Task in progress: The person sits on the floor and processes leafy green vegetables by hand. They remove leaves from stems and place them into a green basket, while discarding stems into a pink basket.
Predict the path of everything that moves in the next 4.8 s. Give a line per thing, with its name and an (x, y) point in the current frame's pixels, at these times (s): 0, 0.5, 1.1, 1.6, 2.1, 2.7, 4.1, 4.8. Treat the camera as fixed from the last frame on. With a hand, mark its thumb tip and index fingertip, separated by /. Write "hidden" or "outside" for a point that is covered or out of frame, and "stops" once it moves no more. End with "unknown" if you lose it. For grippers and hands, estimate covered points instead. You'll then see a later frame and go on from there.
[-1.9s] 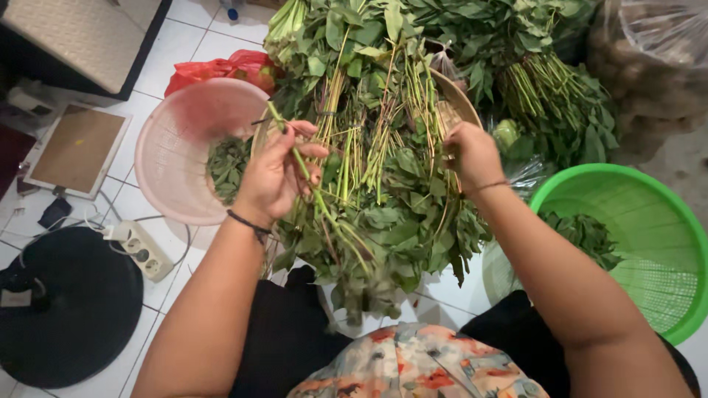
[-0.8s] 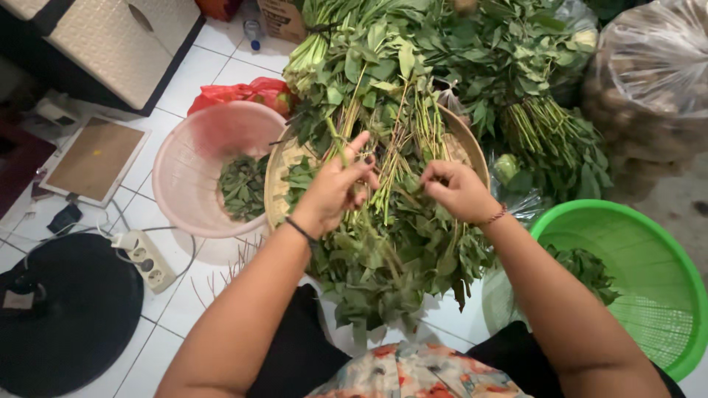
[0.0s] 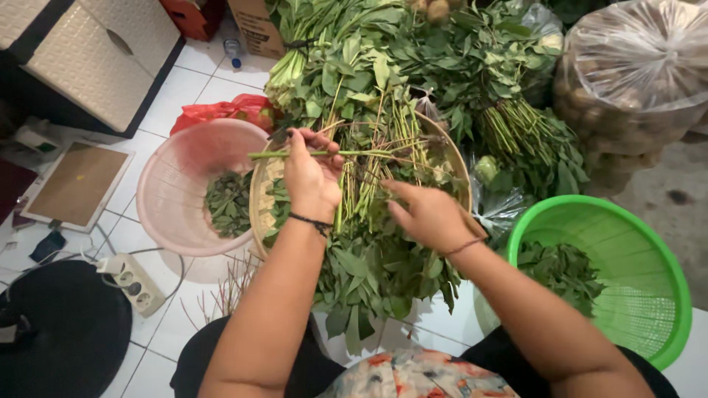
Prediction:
short green cassava stem: (343, 154) (330, 146) (313, 141) (326, 148) (334, 160) (327, 159) (283, 179) (281, 182)
small green cassava leaf: hidden hidden hidden (424, 230) (510, 227) hidden hidden hidden
left hand: (290, 131)/(309, 138) (276, 139)/(294, 141) (252, 141)/(269, 141) (265, 138)/(281, 138) (275, 140)/(291, 140) (268, 139)/(285, 138) (232, 141)/(249, 149) (234, 147)/(251, 154)
right hand: (390, 205)/(384, 189) (377, 208)/(373, 211) (387, 180)/(385, 160) (423, 206)/(420, 207) (540, 196)/(527, 204) (450, 195)/(446, 181) (473, 198)/(465, 191) (454, 163)/(452, 166)

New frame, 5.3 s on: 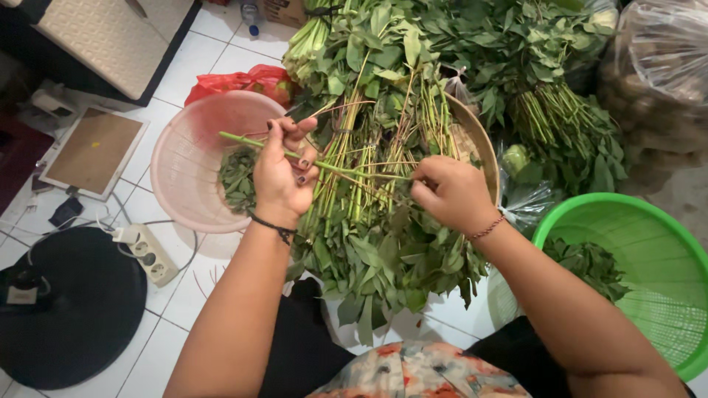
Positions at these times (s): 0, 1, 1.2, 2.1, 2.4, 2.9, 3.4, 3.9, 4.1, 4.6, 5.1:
short green cassava stem: (315, 164) (302, 158) (311, 162) (289, 153) (260, 149) (111, 260) (257, 285) hidden hidden hidden hidden
long branching cassava stem: hidden hidden hidden hidden hidden hidden hidden (407, 130) (407, 130) (385, 124) (289, 137)
green cassava leaf sprig: hidden hidden hidden (406, 192) (398, 168) (287, 132) hidden hidden hidden hidden hidden
left hand: (270, 123)/(287, 132) (249, 123)/(265, 126) (265, 127)/(281, 131) (232, 125)/(248, 126) (207, 118)/(234, 122) (126, 246)/(142, 260) (263, 277)/(244, 273) (272, 216)/(265, 191) (333, 208)/(326, 172) (400, 127)/(403, 123) (221, 66)/(232, 87)
right hand: (419, 183)/(420, 179) (427, 175)/(409, 164) (394, 180)/(387, 165) (403, 189)/(398, 184) (397, 154)/(395, 160) (279, 93)/(275, 99) (273, 125)/(267, 120) (493, 169)/(497, 167) (460, 153)/(468, 151) (416, 186)/(424, 173) (405, 201)/(394, 168)

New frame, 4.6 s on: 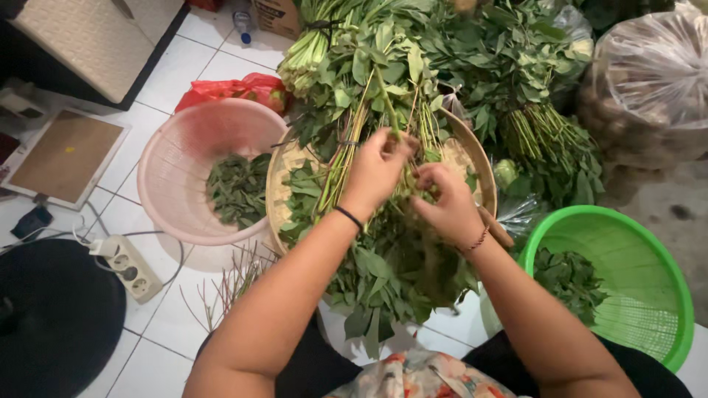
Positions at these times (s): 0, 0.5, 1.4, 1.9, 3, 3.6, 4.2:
long branching cassava stem: (398, 138) (309, 149) (281, 167) (384, 166) (361, 163) (361, 155) (388, 148)
left hand: (409, 141)/(409, 137) (239, 75)/(249, 96) (154, 68)/(209, 92) (356, 114)/(366, 128) (304, 96)/(323, 110) (302, 94)/(321, 103) (324, 101)/(343, 107)
right hand: (419, 199)/(427, 186) (406, 212)/(396, 180) (408, 209)/(395, 196) (482, 204)/(473, 205) (446, 224)/(433, 217) (444, 195)/(449, 178) (500, 166)/(494, 165)

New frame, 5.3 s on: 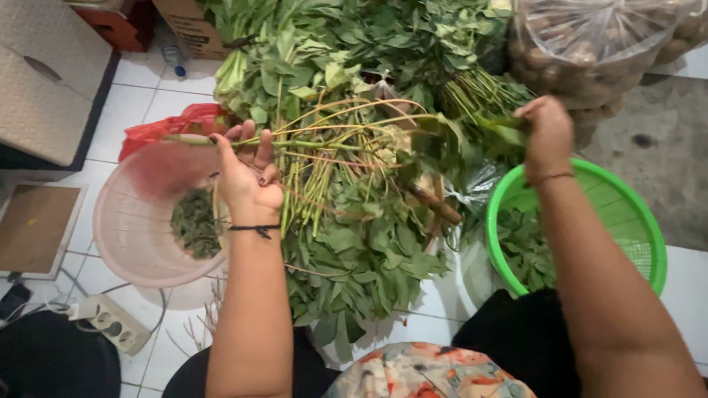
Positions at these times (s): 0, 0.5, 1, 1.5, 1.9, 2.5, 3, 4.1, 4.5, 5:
long branching cassava stem: (304, 145) (304, 140) (299, 143) (310, 182) (292, 177) (287, 167) (291, 165) (288, 169) (317, 169) (353, 185)
green cassava leaf: hidden (406, 231) (472, 158) hidden hidden hidden hidden hidden hidden hidden
left hand: (215, 135)/(237, 130) (220, 142)/(240, 132) (219, 134)/(239, 123) (250, 136)/(272, 139) (227, 136)/(249, 141) (215, 140)/(237, 147) (225, 139)/(245, 146) (218, 141)/(238, 148) (261, 139)/(281, 147) (312, 143)/(327, 153)
right hand: (536, 100)/(525, 108) (395, 212)/(392, 205) (502, 135)/(492, 141) (439, 204)/(422, 199) (430, 180)/(429, 179) (486, 138)/(478, 148) (437, 188)/(425, 183) (526, 118)/(521, 128) (414, 212)/(404, 206) (487, 184)/(487, 179)

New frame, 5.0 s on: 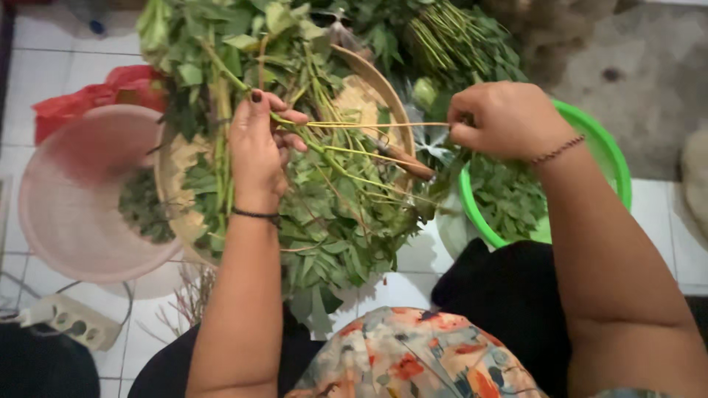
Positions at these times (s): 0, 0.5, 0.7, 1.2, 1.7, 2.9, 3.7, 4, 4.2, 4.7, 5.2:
long branching cassava stem: (313, 146) (356, 145) (355, 145) (338, 141) (335, 137) (281, 147) (228, 151) (223, 152) (209, 160) (224, 126) (230, 128)
large lobed cassava leaf: (456, 166) (494, 120) (494, 119) (484, 128) (472, 122) (531, 107) hidden hidden hidden hidden hidden
left hand: (257, 100)/(278, 112) (348, 115)/(356, 120) (350, 114)/(357, 116) (330, 115)/(339, 120) (327, 113)/(338, 115) (257, 113)/(266, 115) (139, 106)/(161, 114) (130, 109)/(154, 115) (110, 121)/(132, 126) (123, 113)/(147, 114) (132, 107)/(157, 107)
right hand: (460, 132)/(460, 127) (511, 83)/(509, 88) (513, 81)/(507, 84) (492, 92)/(486, 97) (484, 84)/(479, 88) (545, 77)/(552, 84) (483, 102)/(474, 97) (361, 178)/(353, 171) (405, 131)/(400, 129) (401, 175)/(385, 178) (385, 193)/(387, 207)

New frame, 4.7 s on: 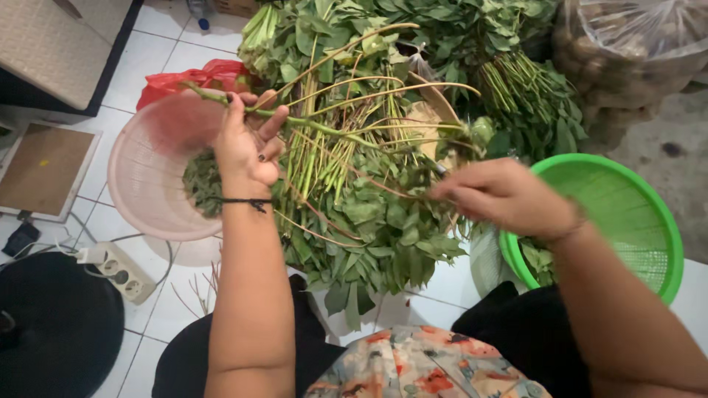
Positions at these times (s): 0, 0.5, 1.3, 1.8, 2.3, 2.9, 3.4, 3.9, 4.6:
long branching cassava stem: (304, 124) (311, 127) (313, 122) (283, 114) (289, 116) (262, 107) (287, 118) (319, 134) (303, 130)
dark green cassava leaf: hidden hidden hidden (482, 210) (451, 209) (489, 170) hidden hidden hidden
left hand: (229, 97)/(247, 101) (240, 92)/(258, 97) (246, 95)/(264, 101) (192, 102)/(214, 100) (198, 100)/(219, 99) (168, 103)/(194, 95) (200, 99)/(220, 98) (259, 102)/(275, 109) (223, 101)/(240, 104)
right hand: (458, 197)/(441, 198) (434, 213)/(432, 227) (430, 202)/(431, 199) (464, 173)/(453, 172) (452, 182)/(448, 187) (519, 137)/(509, 143) (534, 152)/(528, 138) (474, 162)/(467, 155) (556, 152)/(551, 147)

